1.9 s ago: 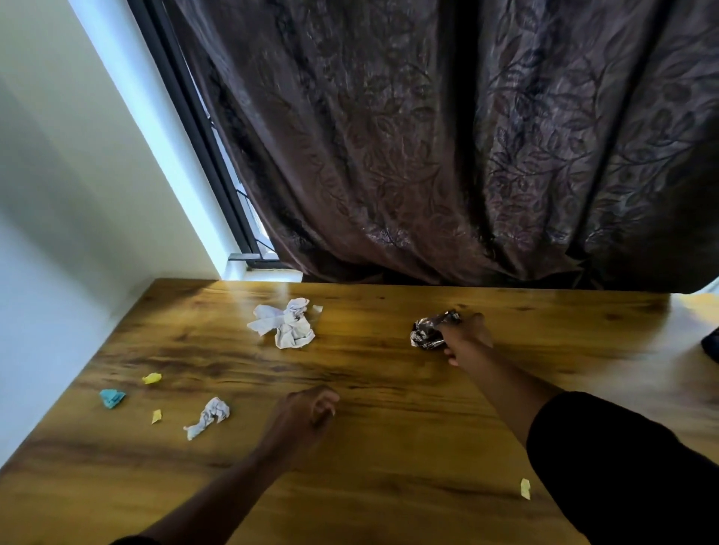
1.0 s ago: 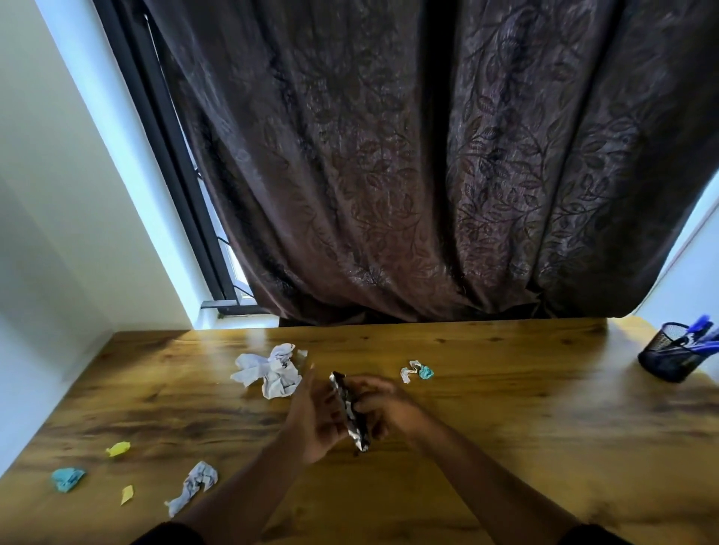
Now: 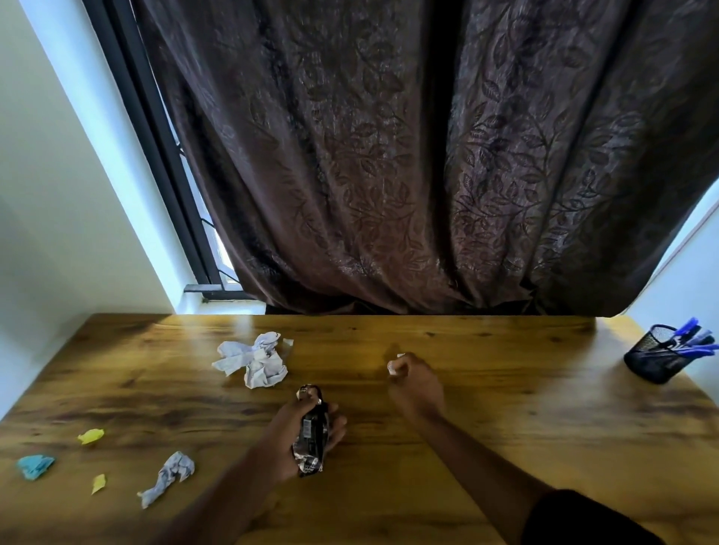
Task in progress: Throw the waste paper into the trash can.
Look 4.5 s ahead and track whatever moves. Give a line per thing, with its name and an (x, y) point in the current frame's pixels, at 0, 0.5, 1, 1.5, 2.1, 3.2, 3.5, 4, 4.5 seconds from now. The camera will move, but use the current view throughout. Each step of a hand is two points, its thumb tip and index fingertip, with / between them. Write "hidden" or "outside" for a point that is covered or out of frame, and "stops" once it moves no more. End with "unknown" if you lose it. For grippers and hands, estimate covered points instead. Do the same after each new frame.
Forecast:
dark foil snack wrapper: (310, 432) (321, 428) (343, 428) (360, 452) (368, 443) (370, 436) (397, 447) (428, 468) (420, 471)
small teal paper ball: (415, 365) (417, 363) (358, 406) (367, 428) (383, 404) (367, 418) (394, 427) (428, 449) (421, 449)
pale yellow paper scrap: (508, 510) (508, 510) (508, 510) (508, 510) (508, 510) hidden hidden hidden (441, 454)
left hand: (323, 402)/(332, 406) (334, 393)/(342, 402) (354, 386)/(364, 403) (379, 398)/(387, 421) (383, 400)/(393, 417) (367, 393)/(383, 408) (395, 398)/(412, 427) (434, 419)/(448, 450) (415, 415)/(436, 441)
right hand: (390, 376)/(391, 367) (412, 363)/(415, 363) (354, 409)/(359, 396) (360, 434)/(372, 418) (380, 407)/(381, 392) (406, 424)/(408, 414) (490, 487)/(480, 472) (519, 506)/(507, 502) (446, 459)/(440, 454)

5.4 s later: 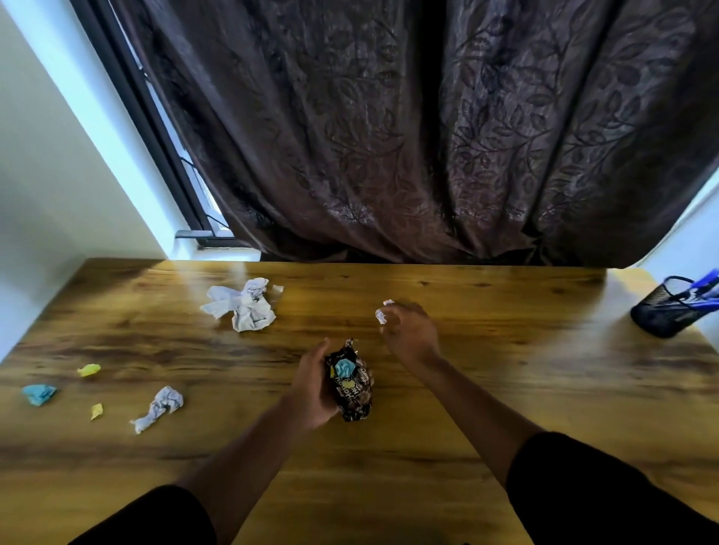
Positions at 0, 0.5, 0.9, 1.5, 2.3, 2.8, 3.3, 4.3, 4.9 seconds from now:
dark foil snack wrapper: (351, 385) (332, 394) (308, 400) (227, 430) (75, 506) (49, 482) (39, 466) (22, 466) (8, 478)
small teal paper ball: (345, 367) (325, 378) (286, 389) (219, 407) (68, 484) (37, 464) (26, 449) hidden outside
pale yellow paper scrap: (347, 383) (329, 394) (286, 405) (212, 424) (50, 509) (22, 485) (7, 470) hidden hidden
small white paper scrap: (383, 311) (385, 323) (306, 375) (208, 409) (50, 498) (18, 480) (11, 467) outside outside
small yellow paper scrap: (97, 411) (97, 411) (97, 411) (97, 411) (91, 407) (2, 443) hidden hidden hidden
crumpled yellow paper: (89, 370) (89, 370) (89, 370) (89, 370) (89, 370) (89, 370) (89, 370) outside (11, 466)
left hand: (331, 342)/(359, 361) (308, 351)/(339, 369) (288, 351)/(320, 365) (211, 380)/(241, 379) (41, 462)/(89, 456) outside/(65, 438) outside/(45, 431) outside/(41, 412) outside/(15, 434)
right hand: (384, 329)/(382, 310) (381, 326)/(377, 323) (294, 385)/(292, 367) (182, 379)/(183, 364) (93, 412)/(85, 416) (9, 449)/outside (74, 377)/(59, 366) outside (55, 411)/(36, 405)

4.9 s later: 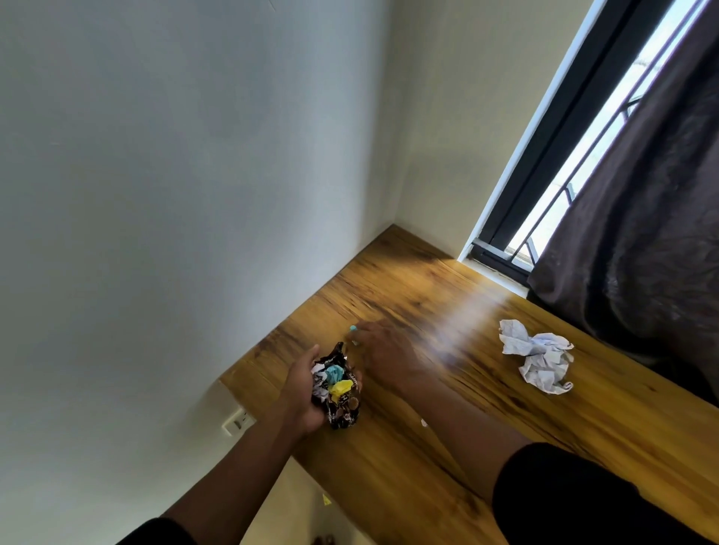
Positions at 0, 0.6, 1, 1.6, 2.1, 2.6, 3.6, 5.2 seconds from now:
dark foil snack wrapper: (338, 398) (380, 396) (408, 393) (420, 393) (468, 390) (488, 400) (493, 412) (461, 415)
small white paper scrap: (319, 376) (364, 370) (391, 372) (403, 374) hidden hidden hidden hidden
crumpled yellow paper: (340, 389) (379, 386) (415, 382) (427, 383) hidden hidden hidden hidden
crumpled teal paper: (354, 333) (381, 369) (406, 387) (416, 390) hidden hidden (489, 411) (456, 415)
twisted white paper: (446, 414) (446, 414) (446, 414) (483, 403) (472, 389) (484, 390) (479, 385) hidden
crumpled white paper ball: (547, 372) (547, 372) (547, 372) (547, 372) (547, 372) (547, 372) (556, 387) (452, 387)
left hand: (324, 346)/(351, 365) (366, 345)/(401, 361) (397, 346)/(424, 370) (410, 347)/(436, 372) (461, 360)/(489, 378) (505, 361)/(512, 375) (477, 342)/(506, 372) (468, 365)/(473, 370)
right hand: (357, 352)/(347, 338) (387, 371)/(387, 358) (454, 386)/(451, 368) (487, 407)/(490, 387) (479, 392)/(490, 383) (497, 389)/(495, 378) (566, 405)/(570, 382) (521, 373)/(531, 343)

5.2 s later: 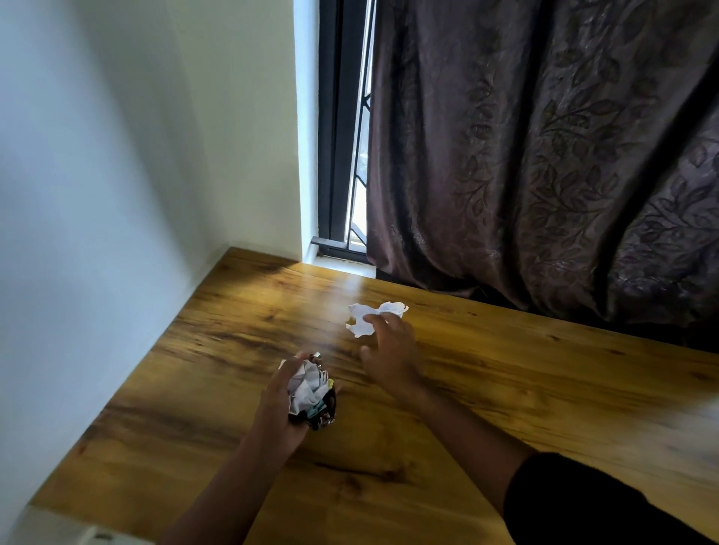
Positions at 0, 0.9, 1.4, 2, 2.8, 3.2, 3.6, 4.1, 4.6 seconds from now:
dark foil snack wrapper: (317, 409) (345, 403) (441, 431) (636, 508) outside outside outside outside outside
crumpled teal paper: (316, 410) (335, 403) hidden hidden hidden hidden hidden hidden hidden
crumpled white paper ball: (307, 385) (330, 379) hidden hidden hidden hidden hidden outside outside
creased white paper piece: (371, 317) (371, 329) (415, 370) (535, 411) outside outside outside outside outside
left hand: (309, 360)/(320, 362) (335, 347)/(341, 359) (407, 352)/(431, 366) (524, 377)/(551, 399) outside outside outside outside outside
right hand: (364, 346)/(366, 317) (378, 344)/(370, 332) (429, 373)/(431, 397) (549, 405)/(535, 392) outside outside outside outside outside

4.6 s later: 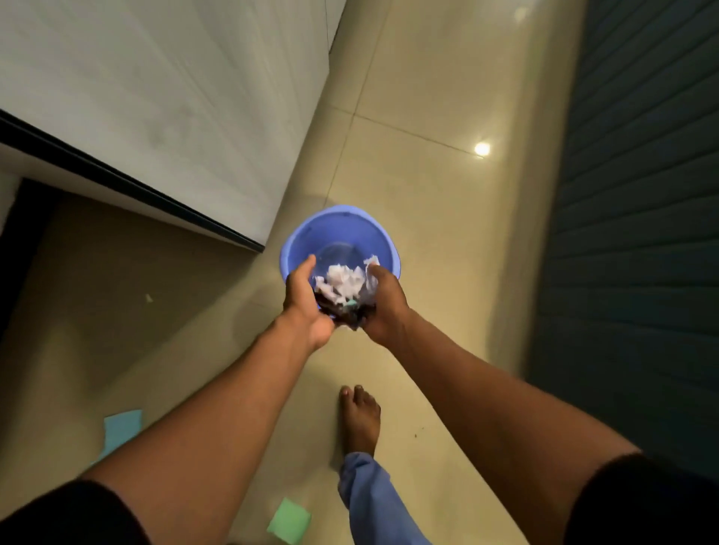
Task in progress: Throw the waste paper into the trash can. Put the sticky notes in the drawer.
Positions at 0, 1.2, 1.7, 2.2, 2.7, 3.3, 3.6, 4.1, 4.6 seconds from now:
green sticky note pad: (289, 521) (289, 521) (289, 521) (289, 521) (289, 521) (289, 521) (289, 521) (296, 525) outside
left hand: (320, 262)/(338, 271) (116, 541)/(195, 495) unknown
right hand: (365, 262)/(352, 271) (197, 437)/(203, 435) unknown

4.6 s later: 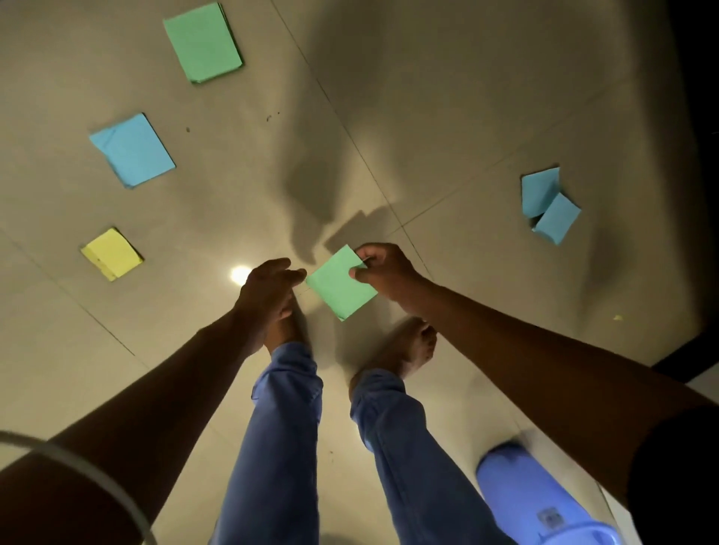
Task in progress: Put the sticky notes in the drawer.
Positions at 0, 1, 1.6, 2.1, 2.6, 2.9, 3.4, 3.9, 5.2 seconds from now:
green sticky note pad: (342, 282) (382, 229) (369, 246) (391, 232) (329, 254) (296, 272) (224, 244) (160, 253) (124, 260)
blue sticky note pad: (549, 206) (549, 206) (544, 190) (490, 186) (378, 236) (334, 258) (254, 272) (205, 277) (178, 273)
left hand: (306, 275)/(300, 266) (388, 220)/(380, 215) (373, 237)/(370, 232) (396, 224)/(390, 217) (328, 248)/(327, 238) (286, 266)/(302, 248) (195, 249)/(233, 249) (142, 273)/(151, 266) (96, 280)/(112, 265)
right hand: (352, 274)/(351, 266) (414, 253)/(409, 250) (521, 213)/(552, 192) (512, 187)/(527, 171) (399, 216)/(398, 195) (346, 236)/(340, 218) (262, 244)/(252, 233) (210, 253)/(199, 245) (171, 249)/(156, 243)

